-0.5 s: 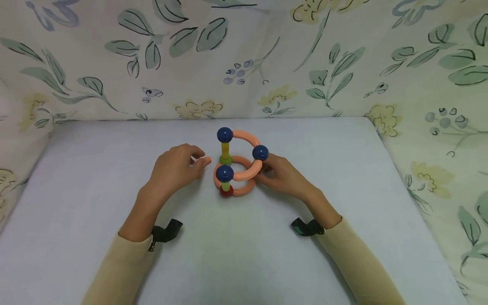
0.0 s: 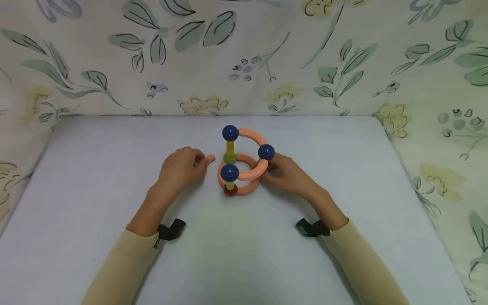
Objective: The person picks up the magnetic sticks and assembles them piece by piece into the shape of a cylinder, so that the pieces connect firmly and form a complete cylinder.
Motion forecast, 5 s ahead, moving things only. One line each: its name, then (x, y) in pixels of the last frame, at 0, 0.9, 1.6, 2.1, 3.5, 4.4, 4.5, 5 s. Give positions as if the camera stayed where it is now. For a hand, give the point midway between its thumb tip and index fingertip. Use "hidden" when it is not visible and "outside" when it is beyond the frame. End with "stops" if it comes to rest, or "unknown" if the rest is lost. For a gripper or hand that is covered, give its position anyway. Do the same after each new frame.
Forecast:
curved orange magnetic stick: (206, 162) (205, 161) (202, 149) (207, 147) (218, 152) stops
left hand: (206, 161) (205, 160) (201, 150) (208, 144) (217, 149) (221, 184) (222, 185) (226, 188)

